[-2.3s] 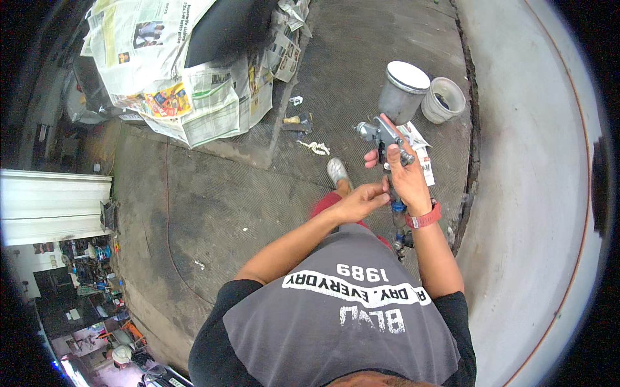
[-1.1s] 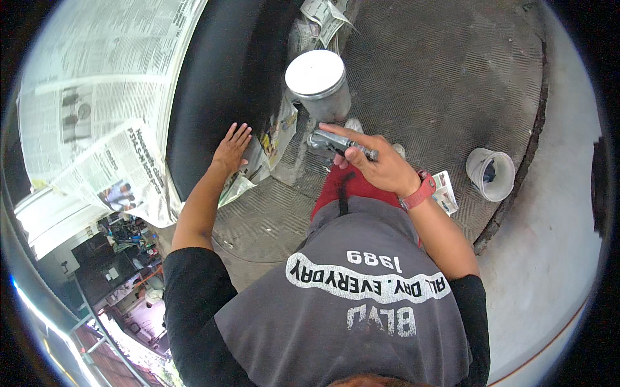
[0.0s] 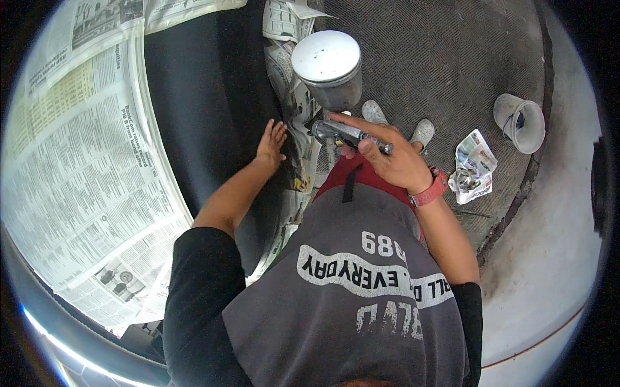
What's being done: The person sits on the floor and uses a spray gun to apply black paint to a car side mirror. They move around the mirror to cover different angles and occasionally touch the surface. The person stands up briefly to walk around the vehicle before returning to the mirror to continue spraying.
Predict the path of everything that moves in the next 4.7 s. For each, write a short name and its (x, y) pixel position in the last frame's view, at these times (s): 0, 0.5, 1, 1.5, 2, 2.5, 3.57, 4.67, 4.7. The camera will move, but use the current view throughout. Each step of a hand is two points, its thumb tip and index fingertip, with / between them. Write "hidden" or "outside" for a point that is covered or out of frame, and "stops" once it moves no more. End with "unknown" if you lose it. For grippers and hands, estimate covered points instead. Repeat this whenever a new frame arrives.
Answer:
metal spray gun with paint cup: (336, 111) (353, 102) (362, 94) (375, 98) (380, 104) (381, 103) (400, 93) (423, 75) (423, 75)
left hand: (283, 156)/(285, 134) (306, 73)/(295, 67) (276, 101)/(287, 95) (277, 100)/(286, 96) (278, 103)/(287, 98) (278, 104)/(280, 98) (279, 105)/(281, 103) (271, 116)/(269, 107) (270, 116)/(269, 107)
right hand: (355, 145)/(335, 118) (368, 130)/(348, 108) (385, 116)/(362, 105) (400, 112)/(378, 107) (405, 120)/(384, 114) (405, 117)/(387, 113) (415, 108)/(408, 113) (423, 94)/(420, 83) (423, 93)/(420, 83)

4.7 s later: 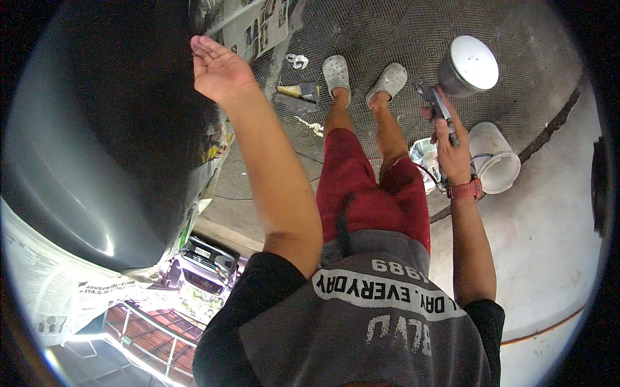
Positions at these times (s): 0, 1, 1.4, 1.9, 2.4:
metal spray gun with paint cup: (448, 91) (422, 101) (475, 123) (500, 119) (487, 101)
left hand: (191, 59)/(193, 44) (317, 124)/(316, 124) (335, 131)/(332, 123) (436, 224)/(441, 206) (467, 223)/(472, 210)
right hand: (435, 116)/(435, 94) (418, 131)/(426, 103) (458, 132)/(471, 122) (491, 121)/(493, 124) (483, 101)/(483, 103)

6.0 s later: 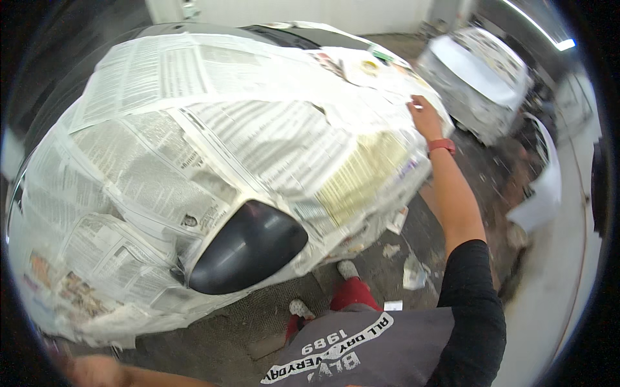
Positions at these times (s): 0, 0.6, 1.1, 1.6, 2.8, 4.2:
roll of masking tape: (369, 67) (369, 67) (376, 69) (315, 47) outside (85, 355)
left hand: (95, 367)/(65, 346) (332, 371)/(336, 376) (341, 381)/(340, 386) (315, 378)/(313, 381) outside (92, 373)/(94, 375)
right hand: (408, 104)/(411, 96) (383, 71)/(379, 60) (369, 70)/(367, 60) (322, 58)/(309, 45) outside (94, 352)/(95, 352)

